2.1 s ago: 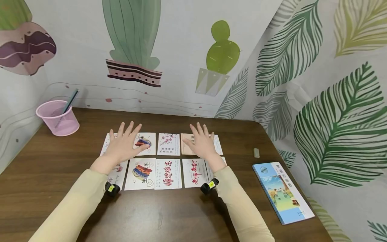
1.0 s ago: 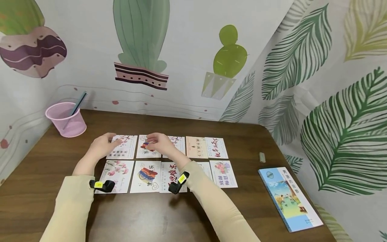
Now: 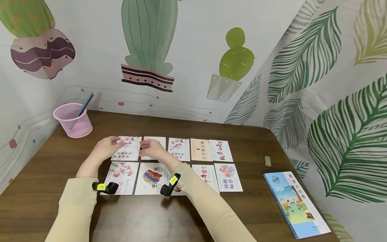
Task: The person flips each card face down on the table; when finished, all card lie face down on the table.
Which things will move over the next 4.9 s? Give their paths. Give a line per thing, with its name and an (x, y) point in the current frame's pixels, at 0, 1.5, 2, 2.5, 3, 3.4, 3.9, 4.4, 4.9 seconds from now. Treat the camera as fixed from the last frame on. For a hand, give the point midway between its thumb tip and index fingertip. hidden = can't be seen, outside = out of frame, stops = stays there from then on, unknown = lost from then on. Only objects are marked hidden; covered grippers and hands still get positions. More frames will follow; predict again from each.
white card with pink blossom print: (127, 148) (126, 143) (128, 137) (127, 135) (125, 135) (127, 139) (128, 143) stops
left hand: (121, 141) (122, 138) (132, 132) (124, 130) (115, 131) (117, 136) (119, 143) stops
right hand: (139, 149) (134, 143) (132, 138) (127, 139) (140, 136) (138, 140) (138, 143) (140, 143) (141, 143)

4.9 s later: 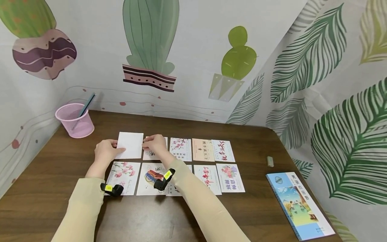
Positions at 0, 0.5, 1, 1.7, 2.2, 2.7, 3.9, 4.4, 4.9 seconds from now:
white card with red and blue illustration: (155, 149) (155, 149) (155, 149) (155, 149) (156, 148) (154, 148) (154, 147) (154, 146) (153, 138)
left hand: (120, 146) (120, 144) (137, 141) (159, 141) (160, 143) (160, 138) (150, 146) (150, 145) (152, 138)
right hand: (143, 143) (152, 142) (167, 142) (164, 151) (160, 153) (159, 154) (160, 152) (159, 151) (155, 140)

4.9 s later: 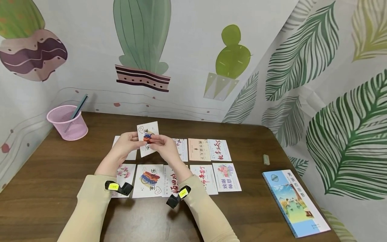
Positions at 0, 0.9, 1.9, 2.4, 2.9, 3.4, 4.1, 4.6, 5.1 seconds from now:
white card with red and blue illustration: (148, 138) (155, 136) (154, 142) (151, 145) stops
left hand: (147, 139) (156, 137) (144, 141) (141, 144) (141, 146) (142, 148) (151, 144) (168, 144) (172, 146)
right hand: (150, 141) (155, 133) (163, 140) (161, 143) (162, 145) (162, 146) (171, 142) (183, 144) (183, 147)

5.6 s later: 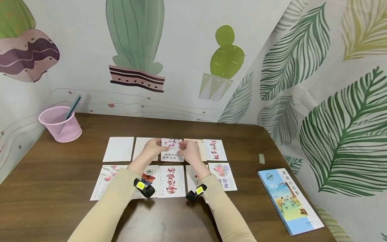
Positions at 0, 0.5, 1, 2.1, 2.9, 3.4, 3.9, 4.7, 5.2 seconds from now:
white card with pink blossom print: (172, 150) (174, 147) (174, 147) (175, 137) (178, 139) (174, 145) (172, 146) stops
left hand: (165, 144) (166, 144) (167, 145) (176, 142) (170, 139) (165, 142) (163, 146) (163, 150) (164, 150)
right hand: (178, 149) (178, 148) (178, 148) (174, 138) (185, 139) (183, 144) stops

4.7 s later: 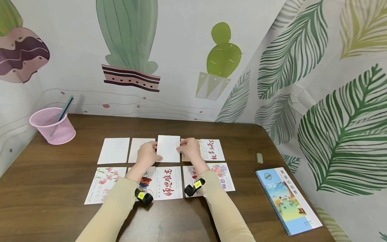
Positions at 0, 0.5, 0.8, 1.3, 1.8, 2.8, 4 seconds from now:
left hand: (159, 150) (160, 151) (162, 150) (176, 148) (187, 147) stops
right hand: (179, 147) (179, 145) (183, 145) (200, 146) (200, 150) (196, 152) (196, 146)

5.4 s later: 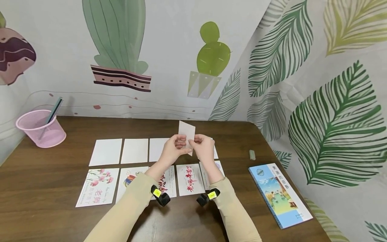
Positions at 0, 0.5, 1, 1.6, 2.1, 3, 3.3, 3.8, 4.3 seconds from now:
peach greeting card: (186, 137) (189, 141) (186, 145) (185, 147) stops
left hand: (189, 143) (179, 139) (178, 143) (177, 146) (177, 147) (194, 147) (199, 146) stops
right hand: (191, 139) (196, 141) (195, 144) (194, 145) (194, 145) (214, 146) stops

